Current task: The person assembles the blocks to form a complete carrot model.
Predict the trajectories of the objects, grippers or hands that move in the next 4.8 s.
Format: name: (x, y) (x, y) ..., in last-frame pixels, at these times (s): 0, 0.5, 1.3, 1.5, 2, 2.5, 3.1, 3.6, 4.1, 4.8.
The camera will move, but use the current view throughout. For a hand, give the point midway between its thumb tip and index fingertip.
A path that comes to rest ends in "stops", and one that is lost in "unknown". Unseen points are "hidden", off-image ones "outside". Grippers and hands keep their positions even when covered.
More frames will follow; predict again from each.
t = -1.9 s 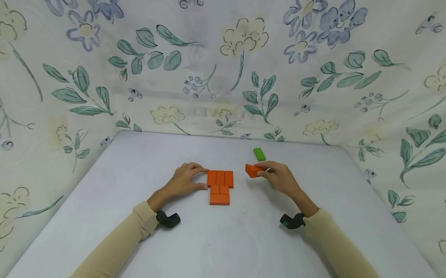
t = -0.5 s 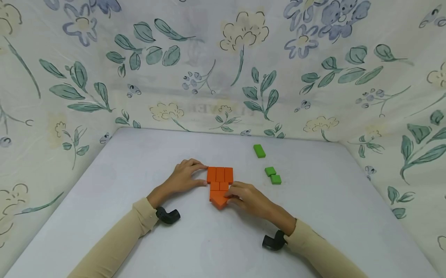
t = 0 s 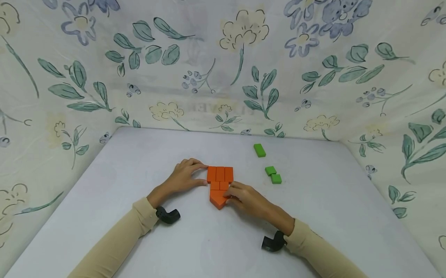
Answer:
long green rectangular block: (259, 150) (259, 150) (259, 150) (259, 150) (259, 150) (259, 149) (255, 147) (234, 153) (224, 158) (221, 162)
right hand: (221, 201) (221, 201) (224, 197) (233, 182) (254, 150) (255, 153) (254, 149) (233, 154) (223, 159) (220, 162)

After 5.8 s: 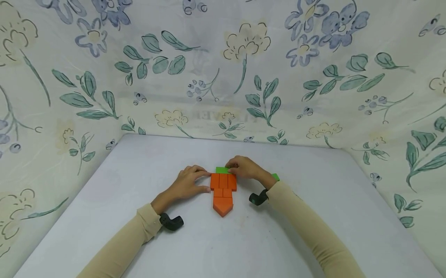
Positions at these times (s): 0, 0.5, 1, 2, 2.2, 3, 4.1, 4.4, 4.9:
small green square block: hidden hidden hidden (273, 178) (273, 177) (271, 172) (240, 158) (235, 161) (233, 165)
right hand: (222, 169) (222, 170) (231, 163) (271, 180) (271, 180) (269, 173) (236, 159) (232, 162) (231, 166)

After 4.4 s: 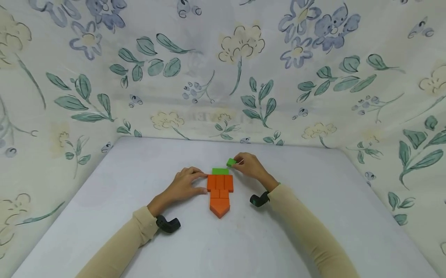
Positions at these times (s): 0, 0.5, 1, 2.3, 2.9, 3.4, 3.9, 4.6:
right hand: (228, 164) (227, 167) (228, 167) (229, 166) (264, 172) (275, 189) stops

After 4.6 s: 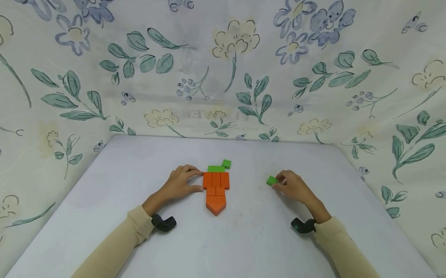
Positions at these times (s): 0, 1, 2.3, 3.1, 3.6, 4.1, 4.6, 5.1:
small green square block: (272, 181) (267, 174) (213, 155) (208, 162) stops
right hand: (270, 183) (266, 175) (210, 156) (205, 162) stops

